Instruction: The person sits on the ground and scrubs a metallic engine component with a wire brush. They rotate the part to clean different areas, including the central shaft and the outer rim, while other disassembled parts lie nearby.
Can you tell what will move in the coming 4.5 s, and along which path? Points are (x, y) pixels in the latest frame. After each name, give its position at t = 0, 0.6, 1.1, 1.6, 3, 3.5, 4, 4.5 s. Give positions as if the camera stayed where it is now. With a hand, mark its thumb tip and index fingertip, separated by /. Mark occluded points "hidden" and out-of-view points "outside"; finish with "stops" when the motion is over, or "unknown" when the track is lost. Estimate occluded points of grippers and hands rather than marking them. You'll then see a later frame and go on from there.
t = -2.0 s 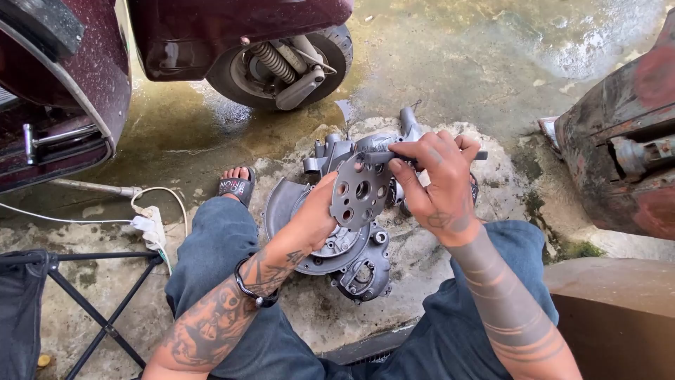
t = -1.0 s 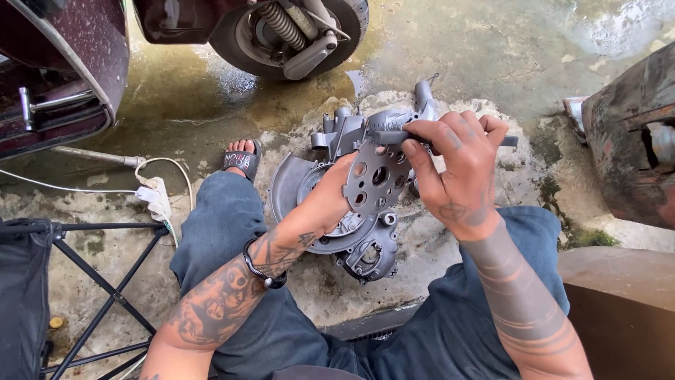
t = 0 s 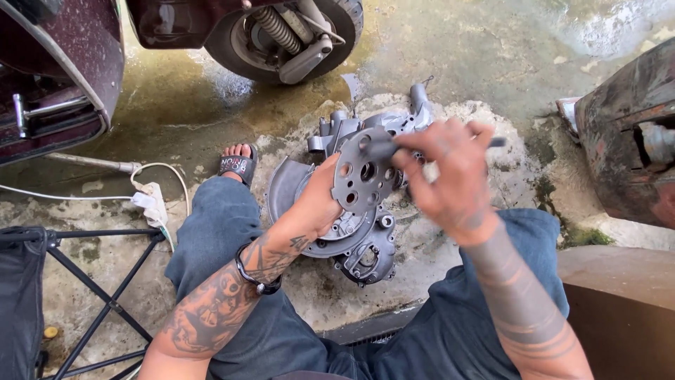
round perforated metal clutch plate with shaft: (366, 171) (359, 166) (360, 162) (350, 152) (343, 154) (352, 161) (355, 164) (350, 161)
gray-handled wire brush: (430, 147) (432, 143) (388, 184) (420, 149) (414, 171) (439, 150) (412, 185) (451, 142)
left hand: (381, 164)/(383, 150) (362, 155)/(371, 151) (349, 152)/(364, 155) (374, 158)/(368, 148) (358, 159)/(355, 133) (361, 163)/(361, 129) (353, 165)/(354, 138) (350, 166)/(351, 138)
right hand: (393, 152)/(396, 142) (394, 149)/(398, 138) (354, 203)/(352, 191) (380, 163)/(382, 148) (377, 186)/(376, 173) (399, 163)/(400, 145) (366, 207)/(368, 185) (427, 141)/(439, 130)

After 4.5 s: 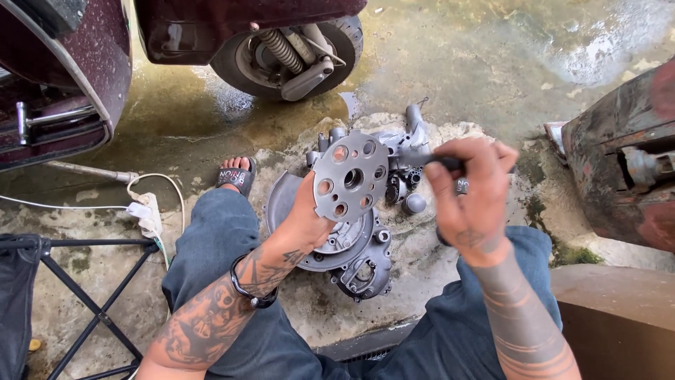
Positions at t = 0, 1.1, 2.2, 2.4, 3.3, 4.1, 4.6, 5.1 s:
round perforated metal clutch plate with shaft: (351, 177) (366, 197) (361, 186) (362, 186) (358, 217) (365, 233) (357, 235) (358, 214)
gray-handled wire brush: (448, 161) (443, 149) (421, 158) (424, 152) (456, 209) (513, 214) (439, 279) (418, 207)
left hand: (351, 182)/(352, 156) (361, 173)/(368, 193) (356, 167)/(378, 166) (357, 172)/(378, 174) (367, 193)/(385, 204) (369, 200)/(392, 215) (364, 214)/(388, 227) (371, 180)/(395, 194)
right hand: (426, 160)/(437, 151) (423, 149)/(432, 140) (393, 157)/(400, 148) (391, 160)/(397, 152) (426, 213)/(428, 209) (441, 221)/(450, 209) (376, 290)/(382, 275) (376, 225)/(381, 213)

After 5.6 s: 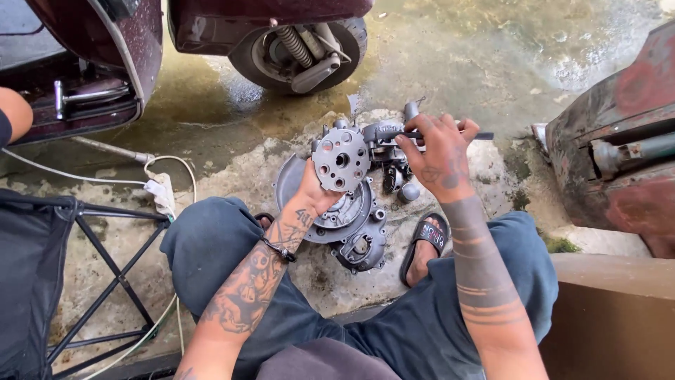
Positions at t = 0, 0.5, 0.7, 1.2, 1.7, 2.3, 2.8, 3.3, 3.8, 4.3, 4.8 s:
round perforated metal clutch plate with shaft: (341, 159) (335, 178) (331, 174) (335, 168) (349, 180) (348, 182) (346, 183) (347, 183) (349, 181) (350, 184) (341, 175)
gray-handled wire brush: (430, 135) (386, 177) (393, 158) (381, 161) (402, 171) (404, 170) (399, 166) (386, 172) (393, 164) (390, 169) (367, 169)
left hand: (364, 142)/(383, 155) (355, 163)/(371, 175) (351, 160)/(367, 172) (353, 152)/(370, 163) (364, 166)/(379, 176) (363, 167)/(378, 177) (360, 168)/(375, 177) (361, 166)/(376, 173) (368, 168)/(384, 176) (367, 173)/(383, 182) (360, 162)/(375, 169)
right hand: (388, 145)/(400, 136) (358, 182)/(367, 174) (361, 167)/(367, 159) (357, 165)/(363, 160) (374, 172)/(377, 169) (370, 171)/(376, 168) (370, 164)/(375, 161) (359, 171)/(364, 166) (362, 168)/(369, 162) (359, 171)/(365, 167) (346, 167)/(350, 164)

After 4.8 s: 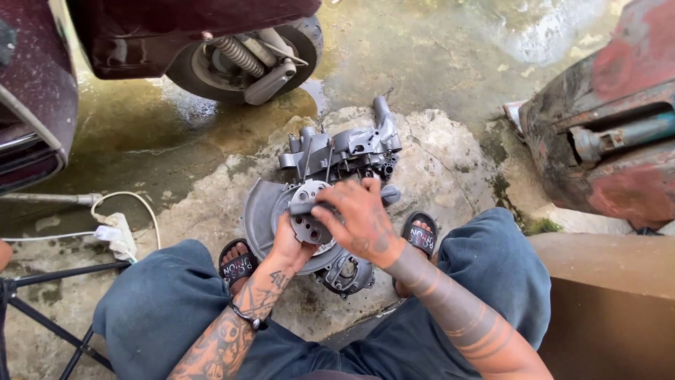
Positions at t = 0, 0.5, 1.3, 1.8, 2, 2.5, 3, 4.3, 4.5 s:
round perforated metal clutch plate with shaft: (312, 213) (301, 201) (326, 194) (324, 197) (323, 198) (320, 197) (320, 195) (327, 206) (325, 210)
gray-handled wire brush: (341, 203) (334, 188) (368, 180) (362, 187) (351, 202) (367, 185) (356, 201) (367, 182) (361, 191)
left hand: (331, 197)/(350, 200) (319, 184)/(337, 185) (332, 173)/(349, 174) (331, 175)/(348, 176) (326, 177)/(344, 177) (325, 177)/(342, 177) (325, 177)/(342, 177) (327, 186)/(343, 185) (326, 187)/(342, 185)
right hand: (316, 205)/(321, 199) (304, 198)/(308, 191) (333, 190)/(337, 181) (333, 194)/(336, 186) (322, 205)/(326, 198) (331, 193)/(336, 185) (329, 205)/(333, 197) (338, 186)/(341, 179) (335, 194)/(336, 186)

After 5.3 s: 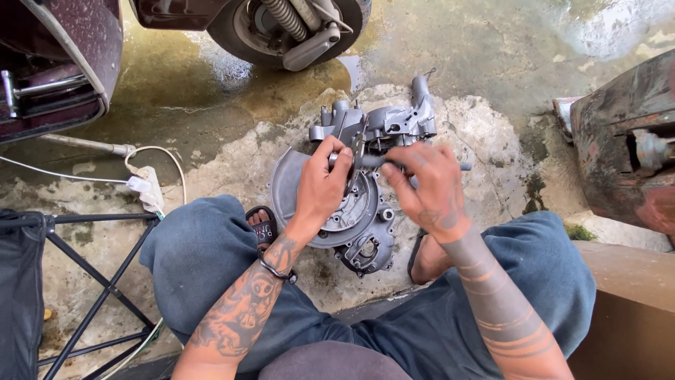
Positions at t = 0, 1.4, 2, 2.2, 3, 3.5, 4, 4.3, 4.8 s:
round perforated metal clutch plate with shaft: (353, 164) (366, 177) (363, 180) (365, 182) (359, 164) (346, 174) (343, 178) (355, 187) (374, 195)
gray-handled wire brush: (413, 164) (471, 143) (451, 154) (468, 151) (469, 263) (476, 297) (448, 339) (462, 199) (435, 183)
left hand: (348, 153)/(350, 165) (366, 165)/(358, 173) (361, 169)/(357, 176) (363, 170)/(359, 176) (353, 154)/(346, 164) (343, 163)/(338, 173) (335, 169)/(337, 178) (348, 180)/(350, 180) (367, 191)/(370, 187)
right hand: (382, 166)/(383, 159) (428, 144)/(430, 141) (417, 160)/(415, 152) (424, 146)/(428, 143) (413, 274)/(397, 277) (395, 309)/(415, 279) (394, 338)/(423, 340) (420, 211)/(431, 203) (411, 182)/(414, 174)

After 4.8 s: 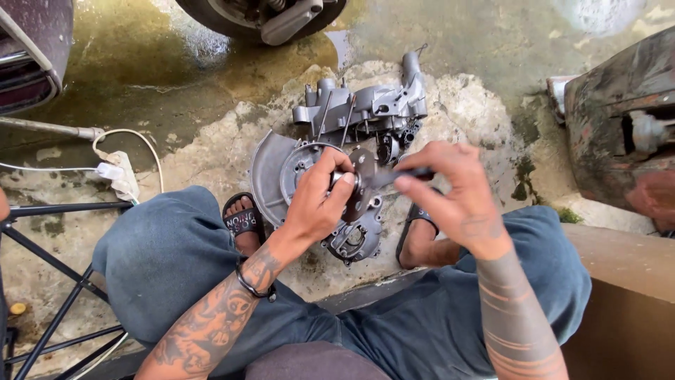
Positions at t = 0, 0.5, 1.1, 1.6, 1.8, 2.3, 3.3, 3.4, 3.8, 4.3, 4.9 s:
round perforated metal clutch plate with shaft: (358, 184) (346, 182) (354, 175) (360, 177) (368, 183) (364, 185) (364, 171) (362, 173) (337, 163) (333, 172) (326, 175)
gray-handled wire brush: (422, 172) (440, 145) (442, 168) (466, 160) (451, 164) (453, 163) (413, 184) (411, 185) (432, 169) (438, 148) (427, 146)
left hand: (349, 180)/(353, 176) (337, 176)/(341, 171) (352, 187)/(355, 174) (354, 192)/(360, 177) (364, 197)/(366, 183) (358, 196)/(361, 184) (329, 163)/(357, 148) (330, 158)/(361, 151) (323, 161)/(324, 135) (326, 176)/(330, 134) (310, 166)/(319, 147)
right hand: (396, 171)/(399, 162) (405, 152)/(409, 144) (417, 168)/(412, 170) (416, 183)/(424, 173) (415, 175)/(423, 161) (416, 164)/(427, 157) (382, 179)/(385, 173) (379, 179)/(380, 170) (424, 172)/(411, 181) (391, 163)/(404, 166) (377, 170)/(402, 157)

